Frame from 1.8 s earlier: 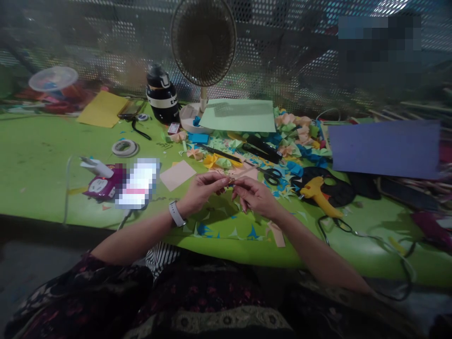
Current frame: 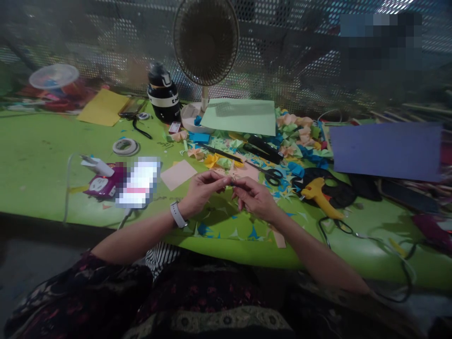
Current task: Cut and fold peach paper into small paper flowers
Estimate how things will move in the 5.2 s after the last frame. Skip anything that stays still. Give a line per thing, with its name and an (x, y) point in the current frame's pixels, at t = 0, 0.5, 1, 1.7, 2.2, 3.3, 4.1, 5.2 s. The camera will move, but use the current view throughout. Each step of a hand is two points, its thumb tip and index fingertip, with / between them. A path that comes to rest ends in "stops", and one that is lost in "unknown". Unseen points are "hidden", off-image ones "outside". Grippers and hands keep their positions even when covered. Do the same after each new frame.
small peach paper flower: (230, 178) (222, 160) (231, 179) (234, 180) (234, 186) (234, 179) stops
blue pen: (234, 184) (234, 184) (239, 186) (247, 188) (259, 176) hidden hidden hidden
left hand: (230, 180)/(225, 183) (221, 167)/(219, 170) (233, 188)/(231, 189) (231, 183)/(231, 185) (237, 188)/(236, 191) (231, 180)/(230, 181) stops

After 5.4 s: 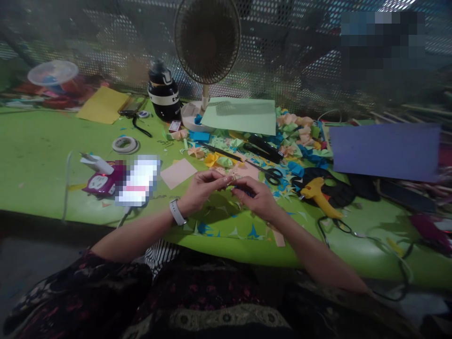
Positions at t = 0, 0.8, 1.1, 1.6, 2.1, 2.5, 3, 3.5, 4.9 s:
blue pen: hidden (249, 188) (250, 190) (250, 190) (250, 188) (249, 191) (256, 183) (261, 181) (246, 193)
left hand: (231, 179)/(227, 184) (232, 181)/(229, 182) (232, 181)/(230, 181) (231, 180)/(229, 181) (233, 181)/(229, 182) (231, 178)/(226, 181) (217, 162)/(216, 164) (229, 176)/(227, 173) (232, 191)/(230, 190)
right hand: (232, 190)/(228, 187) (235, 186)/(230, 181) (236, 187)/(231, 186) (238, 186)/(232, 185) (236, 188)/(231, 185) (236, 187)/(231, 187) (243, 181)/(241, 181) (249, 174)/(245, 174) (238, 192)/(232, 191)

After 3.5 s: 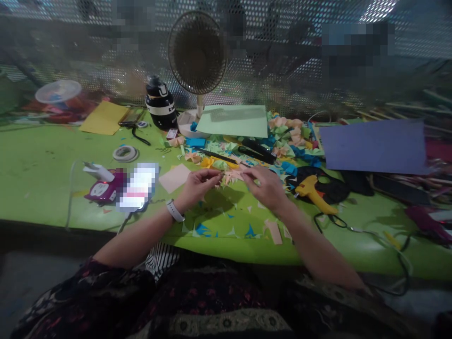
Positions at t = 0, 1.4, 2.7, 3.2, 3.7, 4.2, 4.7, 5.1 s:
small peach paper flower: (230, 176) (230, 176) (230, 176) (233, 177) (240, 171) (244, 170) (241, 174) (235, 176)
blue pen: (255, 181) (242, 193) (253, 181) hidden hidden hidden hidden hidden
left hand: (223, 177)/(222, 175) (227, 192)/(226, 191) (219, 184)/(222, 185) (224, 182)/(226, 185) (234, 178)/(236, 179) (245, 176)/(245, 178) (241, 179)/(235, 181) (231, 184)/(233, 179)
right hand: (243, 175)/(240, 175) (234, 192)/(228, 193) (254, 179)/(255, 180) (237, 186)/(235, 187) (239, 182)/(239, 186) (247, 170)/(244, 170) (244, 173)/(243, 175) (241, 175)/(240, 178)

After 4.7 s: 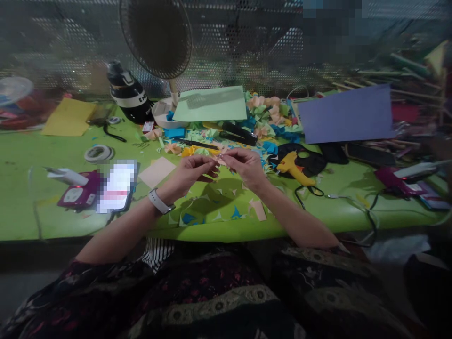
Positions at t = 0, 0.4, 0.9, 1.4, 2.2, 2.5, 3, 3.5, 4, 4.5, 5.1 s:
small peach paper flower: (220, 159) (215, 162) (196, 166) (196, 166) (196, 166) (196, 166) (196, 166) (196, 166) hidden hidden hidden
peach paper strip: (259, 210) (259, 210) (259, 210) (259, 210) (262, 214) (245, 160) hidden hidden hidden hidden hidden
left hand: (218, 163)/(215, 167) (210, 170)/(213, 165) (181, 146)/(183, 144) (173, 146)/(174, 143) (188, 225)/(193, 210) (196, 216)/(202, 201) (212, 200)/(216, 188) (213, 200)/(217, 188) (239, 169)/(233, 156) (246, 163)/(237, 157) (237, 165)/(232, 154)
right hand: (221, 157)/(221, 159) (218, 159)/(219, 163) (231, 166)/(242, 172) (237, 146)/(243, 153) (250, 210)/(256, 212) (239, 156)/(243, 156) (233, 137)/(234, 133) (231, 147)/(230, 151) (239, 141)/(232, 142) (246, 136)/(244, 127) (244, 140)/(242, 131)

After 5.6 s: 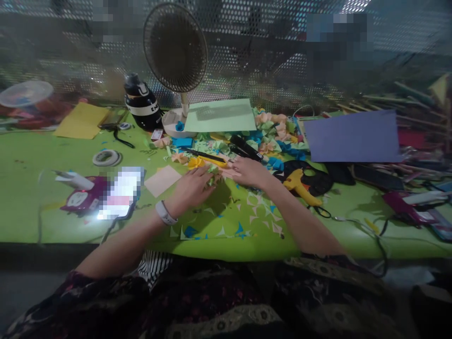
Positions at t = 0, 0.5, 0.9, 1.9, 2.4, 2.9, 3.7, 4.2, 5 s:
small peach paper square: (226, 172) (226, 172) (226, 172) (226, 172) (223, 169) (222, 170) (214, 170) (201, 175) (202, 175)
left hand: (213, 186)/(213, 176) (211, 182)/(211, 179) (208, 182)/(209, 179) (208, 184)/(209, 183) (209, 186)/(209, 184) (211, 187)/(212, 184) (207, 163)/(220, 180) (208, 167)/(218, 173) (215, 182)/(220, 169)
right hand: (234, 176)/(232, 173) (239, 174)/(238, 175) (238, 177)/(235, 172) (234, 171)/(233, 172) (232, 177)/(235, 180) (234, 178)/(235, 181) (232, 174)/(229, 176) (219, 179)/(223, 182) (220, 176)/(224, 179)

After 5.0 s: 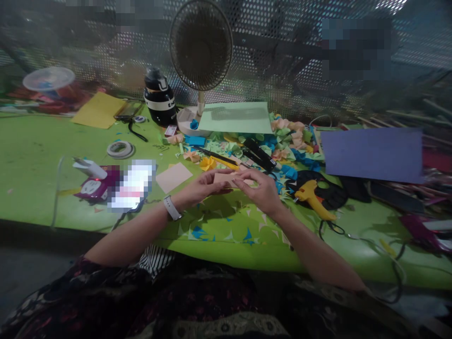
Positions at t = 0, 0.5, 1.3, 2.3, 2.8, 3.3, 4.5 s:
left hand: (229, 185)/(234, 172) (228, 185)/(233, 171) (232, 183)/(228, 192) (229, 178)/(224, 183) (222, 168)/(219, 173) (227, 174)/(219, 184) (232, 186)/(236, 183)
right hand: (235, 179)/(238, 183) (234, 179)/(238, 182) (233, 179)/(241, 184) (233, 180)/(240, 187) (228, 187)/(229, 192) (236, 188)/(228, 181) (235, 180)/(238, 186)

